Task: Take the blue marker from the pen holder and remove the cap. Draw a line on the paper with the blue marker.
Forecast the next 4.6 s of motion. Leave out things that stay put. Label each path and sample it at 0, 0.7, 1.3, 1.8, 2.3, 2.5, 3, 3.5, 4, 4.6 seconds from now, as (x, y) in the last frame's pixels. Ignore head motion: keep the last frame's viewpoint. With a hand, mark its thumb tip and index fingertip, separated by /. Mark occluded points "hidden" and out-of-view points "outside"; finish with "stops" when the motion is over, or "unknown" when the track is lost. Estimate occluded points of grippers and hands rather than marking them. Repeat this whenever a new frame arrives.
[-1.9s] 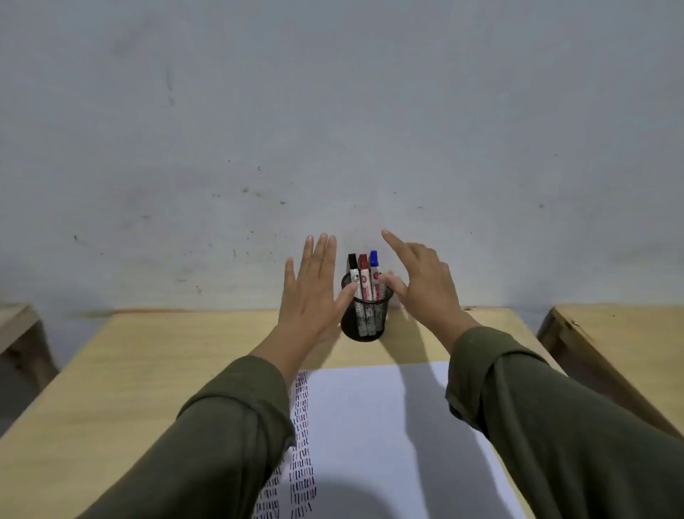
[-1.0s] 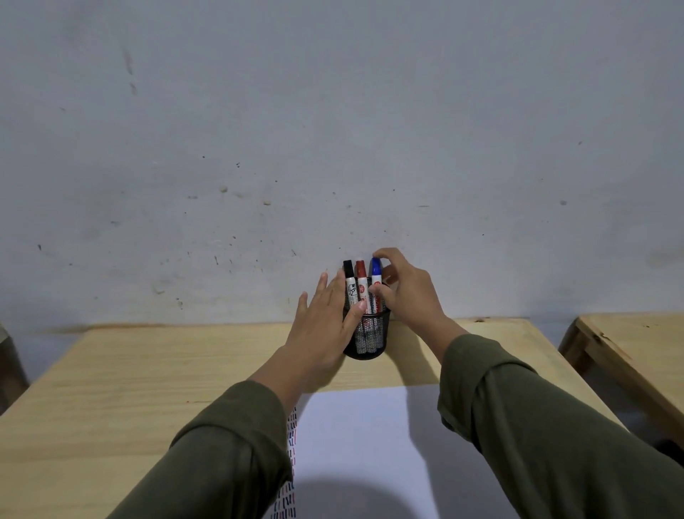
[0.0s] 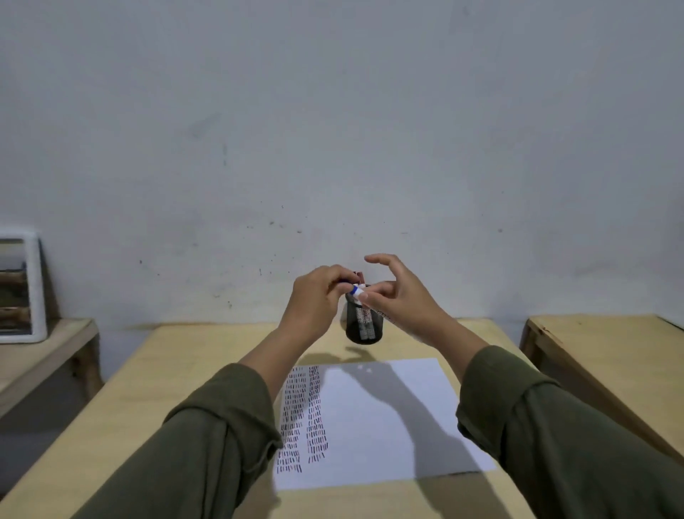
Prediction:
blue marker: (362, 295) (366, 296) (372, 312) (379, 334) (359, 413) (355, 415) (363, 436) (368, 439) (371, 437) (365, 384)
blue marker cap: (354, 290) (314, 297) (321, 313) (270, 347) (247, 426) (258, 414) (257, 428) (257, 429) (260, 430) (271, 393)
left hand: (345, 282)/(356, 277) (314, 298)/(320, 292) (318, 314)/(329, 304) (271, 344)/(279, 340) (249, 426)/(255, 417) (263, 411)/(265, 403) (292, 450)/(264, 408) (293, 453)/(264, 408) (288, 446)/(265, 415) (263, 400)/(278, 390)
right hand: (357, 294)/(363, 261) (369, 287)/(385, 261) (368, 301)/(360, 297) (372, 320)/(371, 321) (345, 405)/(343, 394) (344, 405)/(339, 389) (349, 427)/(350, 435) (353, 431)/(352, 441) (354, 430)/(355, 438) (349, 376)/(339, 374)

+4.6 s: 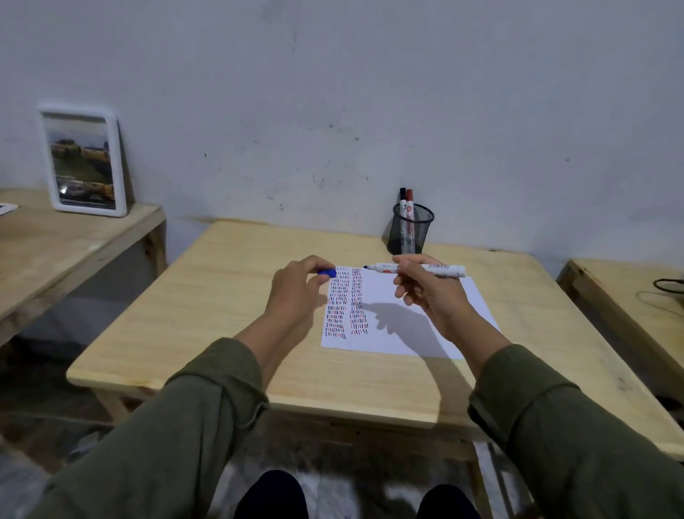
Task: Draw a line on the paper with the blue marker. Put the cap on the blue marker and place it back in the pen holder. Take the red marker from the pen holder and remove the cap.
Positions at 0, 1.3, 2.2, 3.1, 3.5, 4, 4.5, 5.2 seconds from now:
blue marker: (416, 270) (429, 241) (436, 202) (422, 212) (417, 219) stops
red marker: (410, 220) (410, 220) (410, 220) (410, 220) (410, 218) (416, 215) (434, 179) (431, 214)
blue marker cap: (327, 273) (379, 241) (439, 164) (424, 191) (417, 194) stops
red marker cap: (409, 195) (409, 195) (409, 195) (409, 195) (409, 193) (419, 194) (422, 150) (395, 207)
left hand: (318, 279)/(332, 273) (377, 242)/(386, 241) (404, 188)/(403, 166) (403, 210)/(393, 202) (405, 212)/(394, 204) (405, 211)/(392, 200) (402, 160)/(409, 135) (378, 202)/(389, 199)
right hand: (400, 265)/(391, 262) (414, 235)/(404, 235) (432, 206)/(449, 166) (422, 210)/(417, 185) (419, 209)/(408, 184) (413, 210)/(418, 188) (420, 166)/(435, 135) (438, 211)/(439, 192)

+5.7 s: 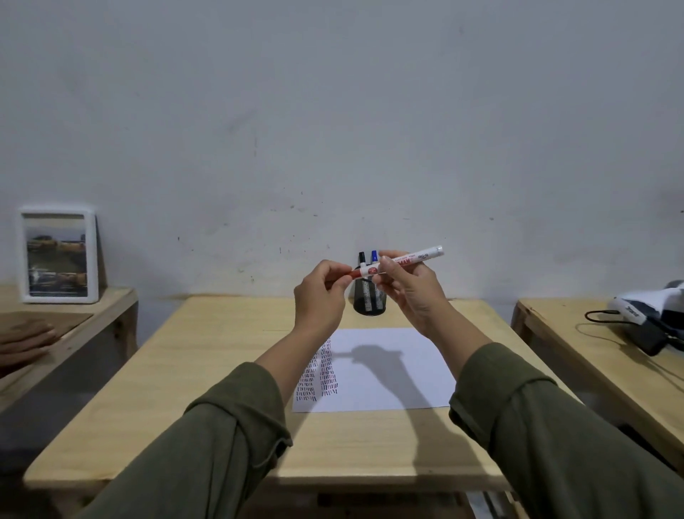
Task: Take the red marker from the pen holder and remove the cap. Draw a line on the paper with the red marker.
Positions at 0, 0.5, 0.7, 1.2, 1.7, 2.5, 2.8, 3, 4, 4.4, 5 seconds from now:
red marker: (397, 262) (387, 278) (378, 290) (373, 342) (371, 367) (370, 359) (372, 359) (373, 359) (375, 374) (378, 370) (373, 345)
red marker cap: (354, 274) (345, 286) (333, 295) (279, 364) (281, 375) (284, 363) (285, 359) (290, 360) (290, 360) (290, 360) (309, 343)
left hand: (345, 275)/(349, 270) (340, 286)/(349, 283) (330, 294)/(340, 293) (277, 365)/(284, 363) (278, 372)/(283, 362) (286, 361)/(293, 361) (292, 361)/(294, 347) (294, 361)/(283, 340) (305, 392)/(268, 367) (304, 389)/(274, 366) (286, 355)/(293, 352)
right hand: (381, 260)/(379, 254) (373, 278)/(370, 275) (363, 291)/(361, 288) (354, 341)/(358, 343) (349, 366)/(345, 365) (353, 358)/(347, 358) (355, 358)/(349, 359) (355, 357)/(350, 356) (353, 380)/(351, 380) (357, 374)/(353, 375) (351, 344)/(349, 348)

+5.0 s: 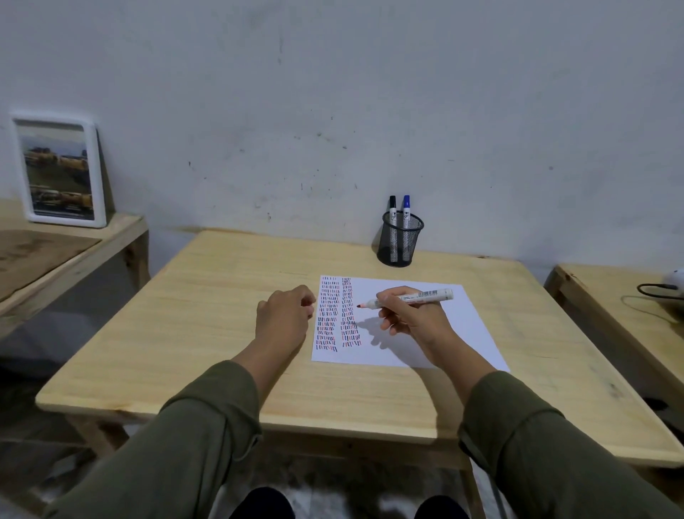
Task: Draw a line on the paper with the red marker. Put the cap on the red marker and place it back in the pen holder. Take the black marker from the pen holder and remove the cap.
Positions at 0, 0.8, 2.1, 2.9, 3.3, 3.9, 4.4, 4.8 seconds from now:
red marker: (405, 301) (426, 271) (410, 254) (423, 186) (406, 219) (400, 224) stops
black marker: (393, 228) (393, 228) (393, 228) (393, 228) (393, 228) (394, 227) (414, 179) (402, 241)
red marker cap: (332, 291) (365, 266) (380, 220) (435, 165) (407, 199) (398, 203) stops
black marker cap: (392, 201) (392, 201) (392, 201) (392, 201) (392, 201) (394, 202) (427, 150) (384, 205)
left hand: (306, 301)/(313, 299) (357, 257)/(359, 263) (378, 217)/(384, 210) (394, 215)/(381, 206) (392, 219)/(384, 212) (392, 221)/(384, 213) (384, 194)/(381, 193) (379, 202)/(387, 195)
right hand: (380, 297)/(377, 301) (398, 262)/(390, 262) (409, 250)/(410, 251) (422, 196)/(434, 155) (405, 218)/(402, 194) (395, 211)/(391, 194) (420, 165)/(440, 143) (392, 218)/(402, 203)

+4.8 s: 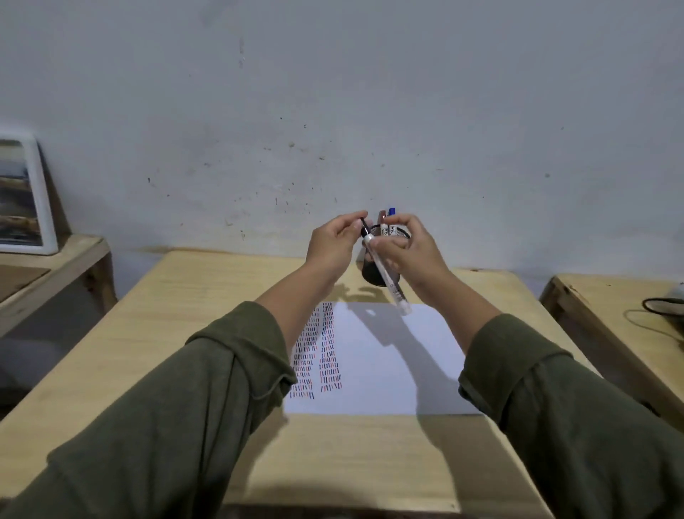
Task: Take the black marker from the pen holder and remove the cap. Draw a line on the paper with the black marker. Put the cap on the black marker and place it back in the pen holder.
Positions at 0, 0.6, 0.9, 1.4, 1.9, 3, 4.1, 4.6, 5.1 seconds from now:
black marker: (385, 266) (384, 272) (394, 280) (402, 308) (393, 345) (387, 363) (390, 326) (409, 276) (408, 269)
black marker cap: (363, 227) (333, 268) (337, 263) (289, 285) (271, 349) (274, 353) (294, 318) (339, 266) (354, 266)
left hand: (357, 224)/(367, 215) (334, 252)/(335, 261) (338, 259)/(347, 248) (298, 275)/(293, 285) (277, 348)/(276, 343) (297, 379)/(248, 350) (283, 311)/(289, 303) (331, 262)/(334, 258) (352, 252)/(353, 264)
right hand: (372, 243)/(383, 225) (384, 272)/(378, 256) (391, 259)/(370, 262) (386, 286)/(374, 288) (368, 336)/(363, 331) (363, 366)/(358, 368) (363, 319)/(354, 318) (377, 264)/(364, 264) (380, 260)/(365, 261)

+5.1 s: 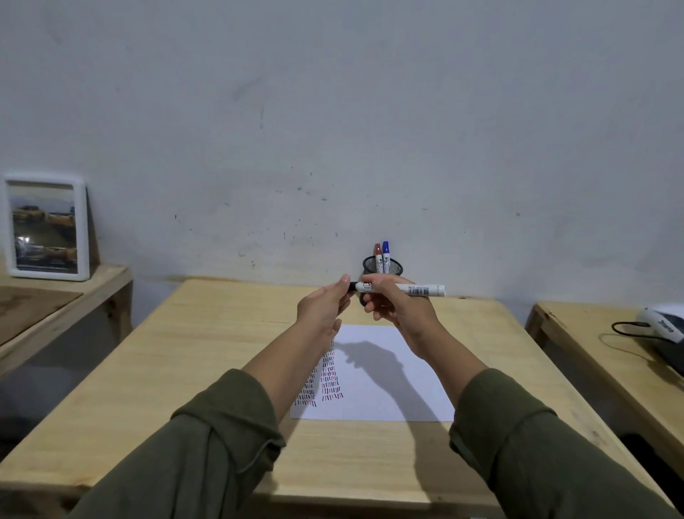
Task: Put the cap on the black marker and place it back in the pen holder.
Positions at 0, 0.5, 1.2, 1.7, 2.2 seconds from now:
black marker: (397, 289) (381, 278) (402, 238) (381, 255) (375, 272)
black marker cap: (352, 287) (344, 271) (414, 209) (384, 231) (373, 249)
left hand: (350, 276)/(351, 286) (342, 268)/(344, 266) (374, 257)/(362, 247) (377, 267)/(367, 257) (378, 268)/(366, 256)
right hand: (373, 282)/(360, 283) (383, 281)/(368, 272) (401, 235)/(420, 194) (380, 254)/(380, 221) (376, 268)/(368, 242)

